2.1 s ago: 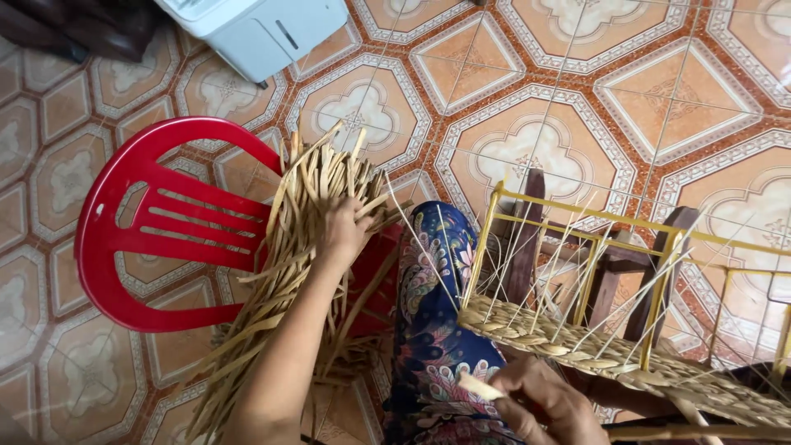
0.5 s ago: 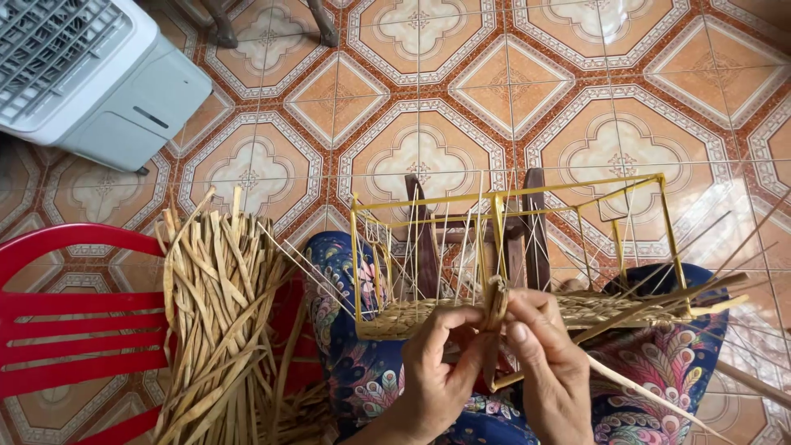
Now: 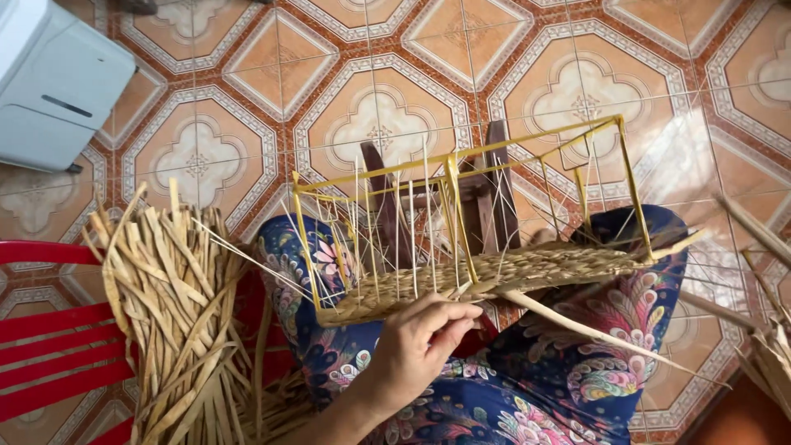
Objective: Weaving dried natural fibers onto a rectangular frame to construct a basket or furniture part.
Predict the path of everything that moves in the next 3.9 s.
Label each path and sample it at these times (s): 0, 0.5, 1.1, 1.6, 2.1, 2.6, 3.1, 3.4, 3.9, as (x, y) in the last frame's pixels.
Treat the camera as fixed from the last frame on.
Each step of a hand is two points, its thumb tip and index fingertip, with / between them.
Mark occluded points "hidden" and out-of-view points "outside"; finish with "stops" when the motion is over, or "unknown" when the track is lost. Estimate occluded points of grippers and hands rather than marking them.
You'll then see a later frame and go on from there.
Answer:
yellow wire basket frame with woven base: (470, 229) (465, 229) (457, 232) (456, 231) (457, 233) (458, 234) (456, 230) (456, 229) (449, 230)
left hand: (472, 323)/(474, 308) (523, 285)/(518, 276) (495, 319)/(493, 317) (502, 289)/(495, 286) (527, 312)/(527, 293) (507, 284)/(507, 283) (529, 291)/(523, 276) (546, 301)/(540, 283) (541, 305)/(548, 291)

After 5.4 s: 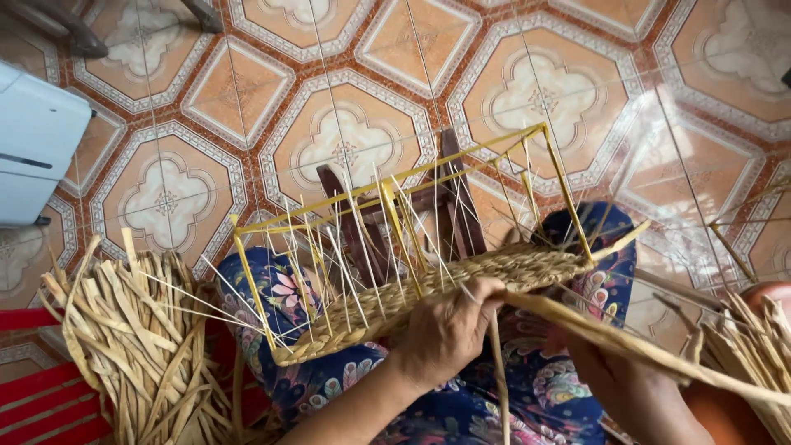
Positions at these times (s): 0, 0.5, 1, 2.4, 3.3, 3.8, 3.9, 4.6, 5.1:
left hand: (500, 297)/(497, 288) (488, 294)/(499, 292) (498, 281)/(496, 275) (402, 335)/(413, 305) (499, 283)/(497, 278) (507, 313)/(507, 300) (503, 303)/(500, 296) (492, 283)/(492, 280) (503, 286)/(500, 288)
right hand: (554, 342)/(547, 299) (552, 287)/(548, 282) (557, 310)/(542, 291) (519, 302)/(517, 293) (584, 357)/(578, 335) (556, 321)/(549, 297) (549, 316)/(537, 288) (521, 322)/(512, 309) (538, 303)/(540, 266)

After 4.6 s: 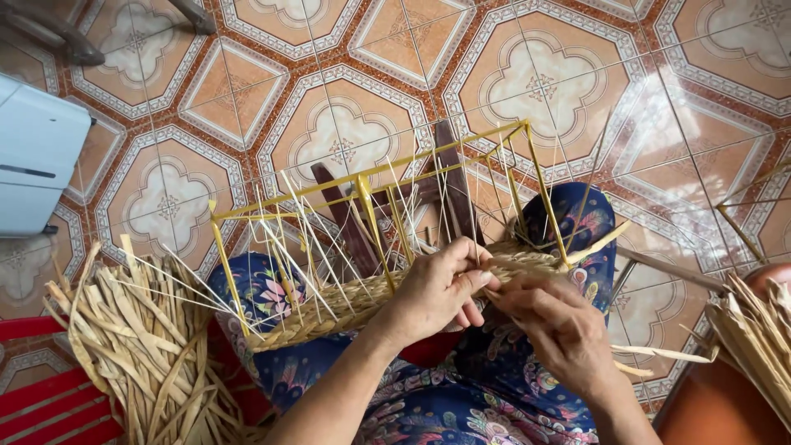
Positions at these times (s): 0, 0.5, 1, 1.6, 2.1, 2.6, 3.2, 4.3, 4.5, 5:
dried fiber strand: hidden hidden hidden hidden (137, 374) (70, 349) (90, 350) (433, 347) (440, 353) (601, 334)
left hand: (485, 272)/(485, 269) (497, 275)/(493, 276) (512, 293)/(517, 279) (307, 320)/(319, 305) (168, 340)/(144, 353) (54, 337)/(60, 343) (119, 346)/(131, 346) (414, 382)/(434, 366) (424, 387)/(443, 370) (461, 351)/(459, 328)
right hand: (515, 310)/(505, 297) (532, 290)/(534, 252) (581, 273)/(590, 273) (633, 282)/(619, 282) unknown

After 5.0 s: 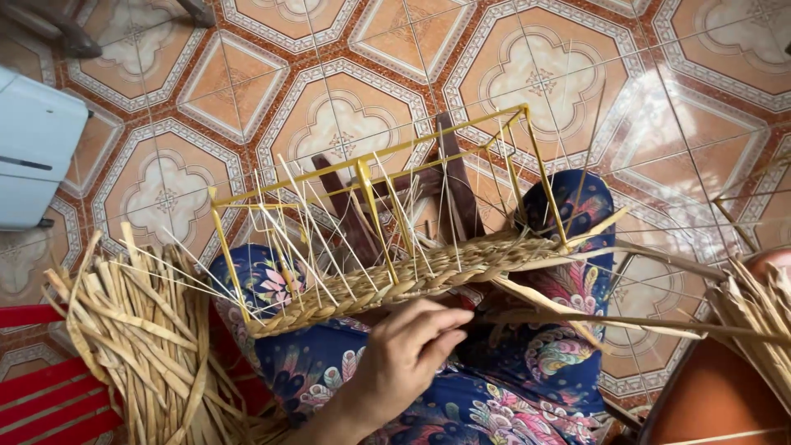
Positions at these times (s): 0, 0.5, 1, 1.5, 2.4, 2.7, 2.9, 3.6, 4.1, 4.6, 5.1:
dried fiber strand: (606, 321) (660, 301) (664, 286) (686, 307) hidden hidden hidden hidden hidden hidden hidden
left hand: (465, 340)/(463, 318) (507, 261)/(498, 253) (488, 293)/(490, 294) (488, 261)/(489, 259) (501, 275)/(501, 268) (503, 269)/(502, 254) (509, 254)/(511, 260) (531, 296)/(512, 266) (530, 278)/(538, 265) (519, 265)/(530, 270) (524, 249)/(525, 252)
right hand: (672, 353)/(656, 323) (541, 307)/(534, 291) (516, 287)/(516, 252) (534, 292)/(537, 268) (541, 290)/(532, 253) (608, 272)/(592, 273) (577, 310)/(574, 282) (590, 306)/(599, 284) (579, 297)/(576, 260) (539, 263)/(542, 248) (568, 284)/(584, 244)

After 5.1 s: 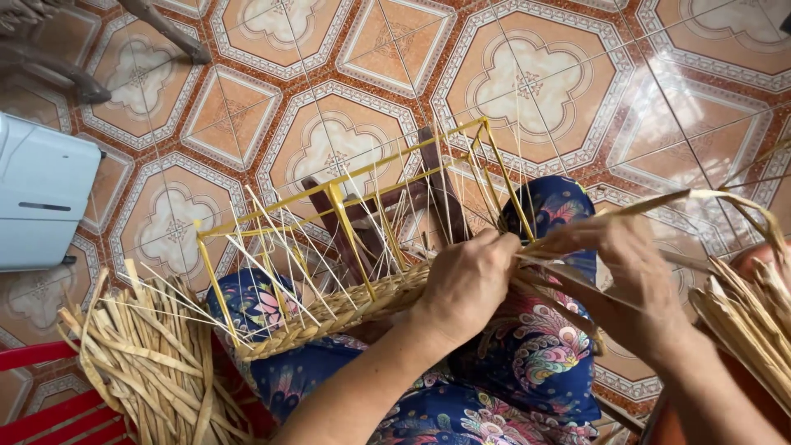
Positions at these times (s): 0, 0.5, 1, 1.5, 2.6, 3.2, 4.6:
yellow wire basket frame with woven base: (366, 242) (366, 240) (366, 242) (368, 246) (360, 250) (361, 254) (355, 255)
left hand: (506, 251)/(507, 254) (510, 256)/(508, 249) (519, 251)/(518, 245) (526, 257)/(520, 259) (521, 263)/(512, 250) (527, 267)/(518, 254) (517, 261)/(504, 262)
right hand: (543, 284)/(558, 244) (555, 258)/(557, 249) (549, 316)/(561, 277) (575, 299)/(582, 279) (560, 249)/(553, 233) (551, 261)/(545, 250) (513, 241)/(523, 237)

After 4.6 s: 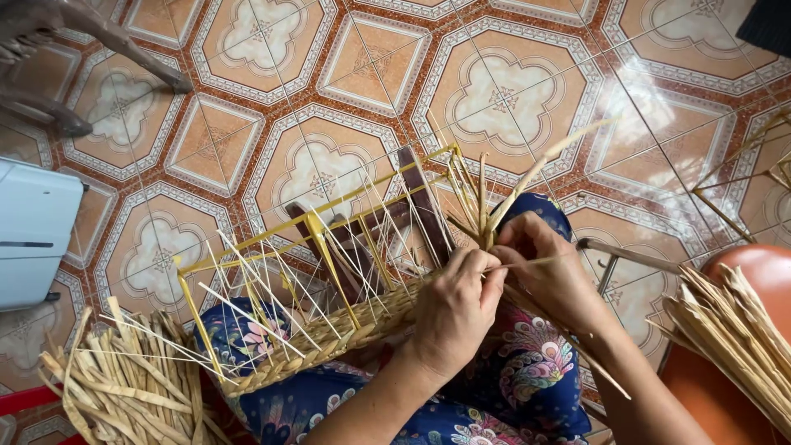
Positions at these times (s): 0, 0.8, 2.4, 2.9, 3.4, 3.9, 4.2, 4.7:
yellow wire basket frame with woven base: (344, 272) (348, 268) (339, 266) (343, 269) (345, 267) (342, 265) (300, 205) (71, 393)
left hand: (502, 270)/(489, 272) (501, 299)/(485, 286) (505, 265)/(505, 259) (491, 251)/(504, 244) (503, 262)/(505, 254) (515, 234)/(501, 226) (362, 159)/(338, 159) outside
right hand: (498, 251)/(507, 246) (551, 240)/(543, 223) (738, 247)/(750, 219) (628, 368)/(660, 306) (542, 273)/(531, 249) (535, 246)/(527, 228) (536, 261)/(535, 220) (461, 284)/(398, 166)

